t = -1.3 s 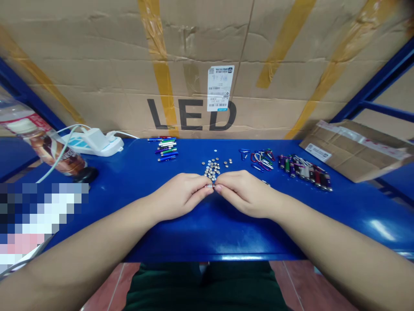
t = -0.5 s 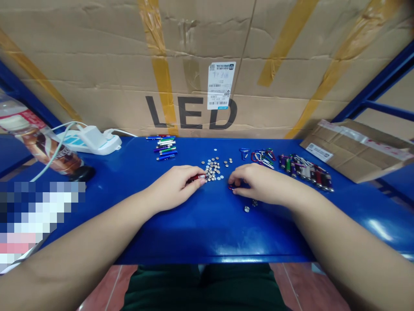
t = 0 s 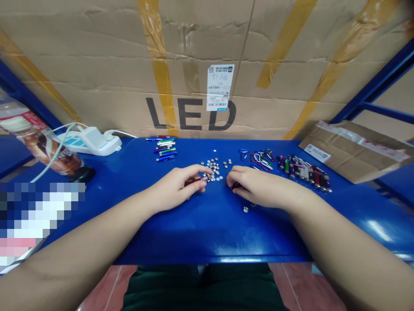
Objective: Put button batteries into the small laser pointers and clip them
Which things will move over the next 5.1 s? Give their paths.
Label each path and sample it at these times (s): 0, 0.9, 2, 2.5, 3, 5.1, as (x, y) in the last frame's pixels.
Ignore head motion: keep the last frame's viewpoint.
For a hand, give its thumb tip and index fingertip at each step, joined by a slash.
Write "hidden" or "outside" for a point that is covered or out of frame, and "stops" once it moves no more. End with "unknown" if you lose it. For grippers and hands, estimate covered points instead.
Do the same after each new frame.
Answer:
red laser pointer: (193, 181) (204, 179) (204, 179) (201, 185) (267, 157) hidden
red carabiner clip: (232, 186) (214, 172) (215, 177) (212, 186) (281, 131) hidden
left hand: (206, 182)/(211, 175) (209, 179)/(207, 186) (207, 178)/(212, 179) (206, 190)/(210, 187) (205, 192)/(209, 187) (206, 194)/(208, 192)
right hand: (235, 187)/(231, 190) (217, 175)/(220, 175) (220, 172)/(212, 175) (213, 191)/(212, 190) (279, 132)/(281, 131) unknown

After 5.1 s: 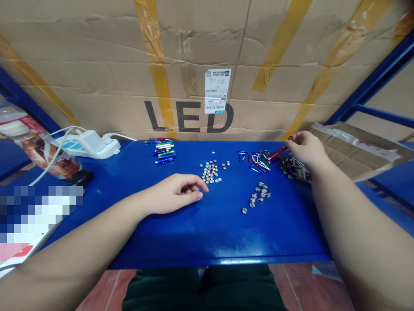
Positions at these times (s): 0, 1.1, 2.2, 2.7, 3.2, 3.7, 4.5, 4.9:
blue laser pointer: (165, 161) (165, 161) (167, 160) (181, 168) (192, 174) (195, 182) stops
left hand: (205, 196)/(208, 194) (205, 195)/(208, 195) (167, 166)/(172, 158) (184, 170)/(189, 165) (199, 182)/(195, 176) (201, 187)/(200, 183) (202, 188)/(203, 184) (204, 189)/(204, 184)

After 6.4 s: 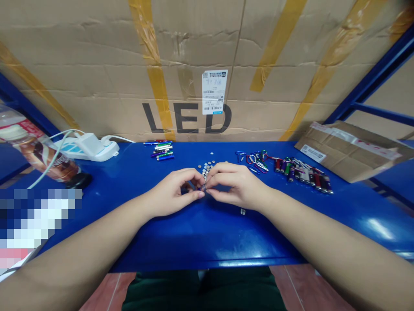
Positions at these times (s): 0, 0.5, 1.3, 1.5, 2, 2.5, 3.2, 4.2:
blue laser pointer: (196, 187) (193, 185) (190, 182) (188, 182) (186, 181) (186, 182) (194, 193) (191, 186)
silver button battery: hidden hidden (220, 190) (211, 222) hidden hidden (204, 195) (199, 189)
left hand: (204, 193)/(203, 188) (201, 191)/(202, 188) (198, 186)/(198, 184) (197, 187)/(194, 186) (196, 182)/(188, 179) (197, 185)/(190, 181) (201, 197)/(201, 195) (196, 191)/(200, 188)
right hand: (208, 191)/(206, 192) (215, 183)/(215, 185) (225, 195)/(221, 196) (222, 241)/(215, 229) (216, 278)/(221, 274) (214, 271)/(217, 272) (208, 199)/(208, 204) (214, 187)/(208, 188)

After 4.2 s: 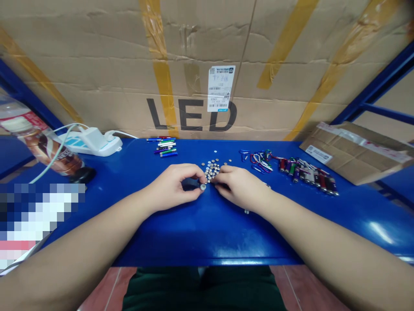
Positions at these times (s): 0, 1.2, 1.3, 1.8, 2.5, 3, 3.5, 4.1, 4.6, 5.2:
silver button battery: (213, 181) (208, 188) (207, 189) (204, 188) (199, 184) (199, 183) (199, 185) hidden hidden hidden
silver button battery: hidden hidden hidden hidden (221, 190) hidden hidden (206, 194) (207, 195) (206, 190)
left hand: (201, 188)/(205, 186) (203, 192)/(206, 189) (204, 192)/(206, 189) (204, 191)/(206, 188) (201, 187)/(200, 184) (200, 187)/(199, 183) (201, 188)/(199, 184) (205, 198)/(207, 194) stops
right hand: (218, 185)/(212, 186) (213, 190)/(218, 198) (212, 191)/(217, 199) (213, 194)/(207, 193) (226, 191)/(223, 192) (221, 287)/(219, 264) (209, 270)/(216, 269) (211, 197)/(207, 198) (212, 197)/(206, 198) (217, 194)/(209, 193)

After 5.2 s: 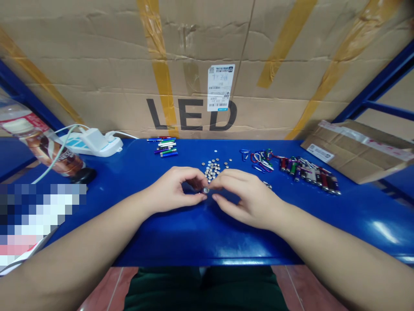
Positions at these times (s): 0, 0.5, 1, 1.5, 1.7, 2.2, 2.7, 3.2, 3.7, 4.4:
silver button battery: hidden hidden (218, 179) (218, 178) (220, 178) (206, 186) hidden hidden hidden hidden
silver end cap with ring: hidden hidden hidden hidden hidden hidden hidden (247, 210) (239, 208) (212, 187)
left hand: (206, 196)/(207, 190) (202, 190)/(199, 183) (202, 189)/(204, 185) (202, 190)/(206, 187) (203, 191)/(206, 187) (207, 192)/(207, 186) (208, 191)/(208, 184) (203, 190)/(200, 185) (208, 192)/(210, 186) (210, 189)/(213, 191)
right hand: (217, 193)/(209, 192) (260, 179)/(256, 179) (237, 178)/(227, 175) (220, 176)/(218, 177) (222, 176)/(221, 178) (210, 189)/(211, 191) (231, 183)/(226, 184) (258, 204)/(252, 201) (242, 210)/(240, 213) (217, 190)/(216, 190)

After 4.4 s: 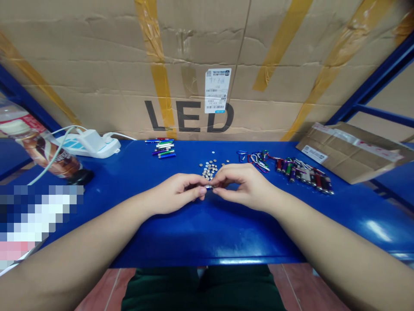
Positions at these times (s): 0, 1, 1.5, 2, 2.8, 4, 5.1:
left hand: (207, 190)/(211, 192) (208, 187)/(212, 187) (207, 185)/(209, 188) (209, 189)/(212, 184) (210, 188)/(213, 185) (209, 184)/(210, 185) (209, 188)/(210, 186)
right hand: (214, 190)/(213, 190) (204, 179)/(214, 194) (210, 184)/(215, 194) (210, 183)/(218, 191) (207, 182)/(217, 191) (211, 181)/(216, 191) (209, 179)/(215, 194)

